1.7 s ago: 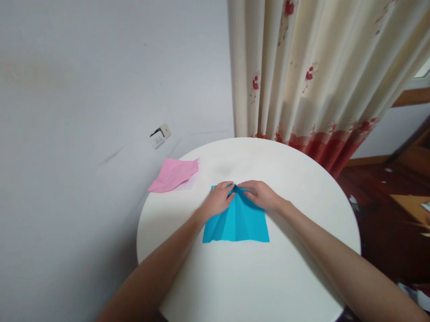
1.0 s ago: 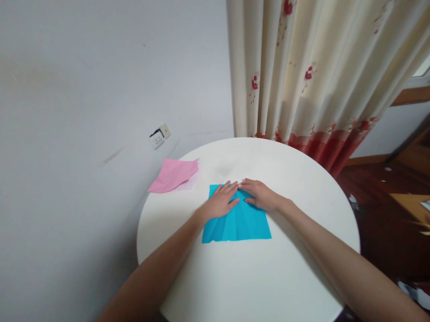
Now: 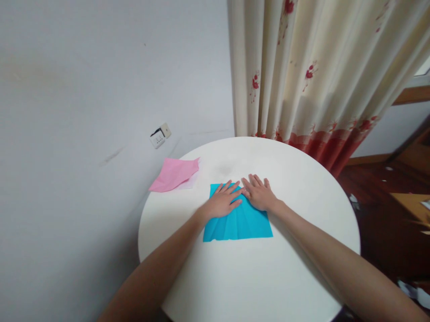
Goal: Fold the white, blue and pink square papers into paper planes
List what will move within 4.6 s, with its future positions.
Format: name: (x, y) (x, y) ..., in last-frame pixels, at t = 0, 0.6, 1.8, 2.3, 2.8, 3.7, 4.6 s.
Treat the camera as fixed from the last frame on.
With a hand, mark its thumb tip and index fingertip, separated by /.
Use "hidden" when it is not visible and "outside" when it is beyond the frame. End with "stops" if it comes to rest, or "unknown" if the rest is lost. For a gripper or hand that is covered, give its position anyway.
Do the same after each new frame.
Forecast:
left hand: (242, 202)/(245, 190) (237, 193)/(238, 182) (235, 192)/(235, 181) (237, 194)/(239, 182) (238, 194)/(239, 183) (238, 195)/(242, 185) (231, 191)/(228, 179)
right hand: (243, 190)/(243, 179) (237, 196)/(236, 182) (237, 197)/(237, 183) (237, 196)/(241, 182) (250, 187)/(258, 178) (259, 183)/(259, 174) (236, 197)/(240, 184)

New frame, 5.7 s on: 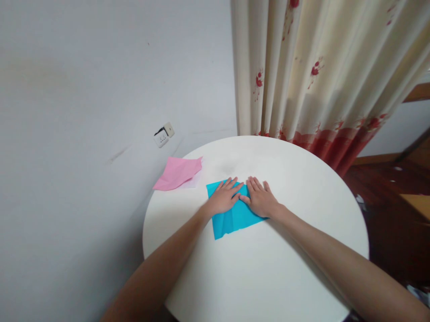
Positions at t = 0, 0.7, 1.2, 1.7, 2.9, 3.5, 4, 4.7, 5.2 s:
right hand: (241, 194)/(247, 181) (251, 186)/(253, 177) (252, 187)/(253, 178) (257, 184)/(258, 176) (250, 187)/(255, 175) (252, 186)/(255, 176) (252, 186)/(255, 176) (252, 186)/(253, 177) (241, 194)/(242, 182)

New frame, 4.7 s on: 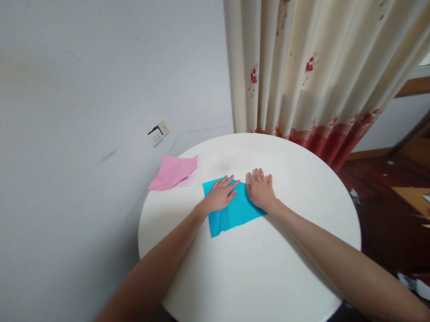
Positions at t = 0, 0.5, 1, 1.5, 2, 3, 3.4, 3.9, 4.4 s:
left hand: (237, 192)/(240, 182) (236, 191)/(238, 180) (228, 184)/(225, 175) (235, 190)/(237, 179) (235, 190)/(237, 179) (239, 195)/(241, 182) (230, 188)/(227, 177) (221, 188)/(215, 182) (232, 187)/(234, 182)
right hand: (247, 183)/(249, 174) (237, 192)/(237, 179) (235, 195)/(234, 182) (235, 194)/(234, 181) (236, 191)/(243, 177) (243, 189)/(239, 174) (237, 196)/(236, 181) (236, 198)/(236, 181) unknown

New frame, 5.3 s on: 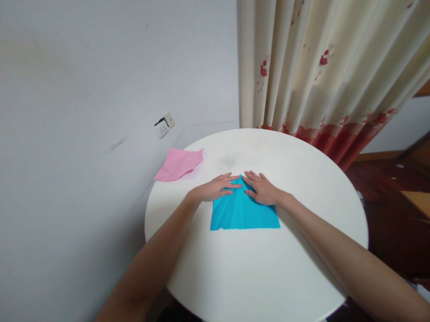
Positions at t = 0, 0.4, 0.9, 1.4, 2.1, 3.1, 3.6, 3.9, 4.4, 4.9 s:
left hand: (233, 194)/(243, 186) (232, 193)/(243, 188) (232, 193)/(242, 188) (234, 194)/(243, 192) (234, 194)/(242, 188) (224, 196)/(229, 175) (238, 186)/(242, 177) (238, 186)/(241, 176) (213, 189)/(225, 192) (238, 188)/(245, 186)

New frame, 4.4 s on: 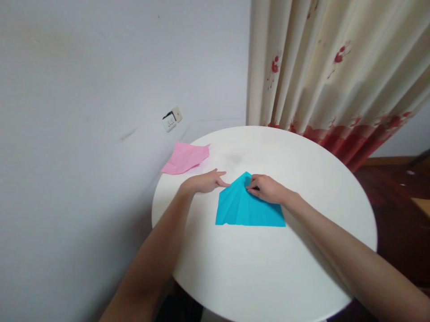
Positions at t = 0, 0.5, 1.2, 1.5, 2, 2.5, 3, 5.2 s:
left hand: (220, 184)/(231, 187) (245, 184)/(252, 182) (242, 187)/(251, 191) (241, 189)/(253, 190) (241, 189)/(253, 189) (242, 190)/(253, 189) (242, 190)/(253, 189) (241, 180)/(251, 174)
right hand: (249, 190)/(253, 197) (249, 190)/(251, 196) (260, 191)/(255, 199) (264, 178)/(255, 177) (262, 176)/(259, 175) (260, 179)/(259, 182) (260, 177)/(269, 185) unknown

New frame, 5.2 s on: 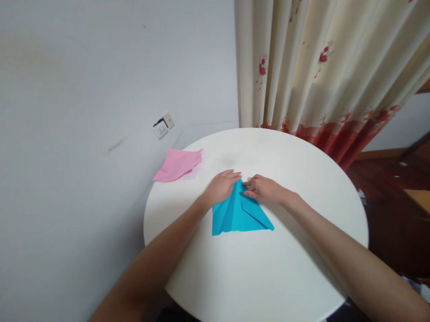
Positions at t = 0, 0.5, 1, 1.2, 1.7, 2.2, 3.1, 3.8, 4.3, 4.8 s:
left hand: (233, 183)/(243, 178) (241, 191)/(245, 182) stops

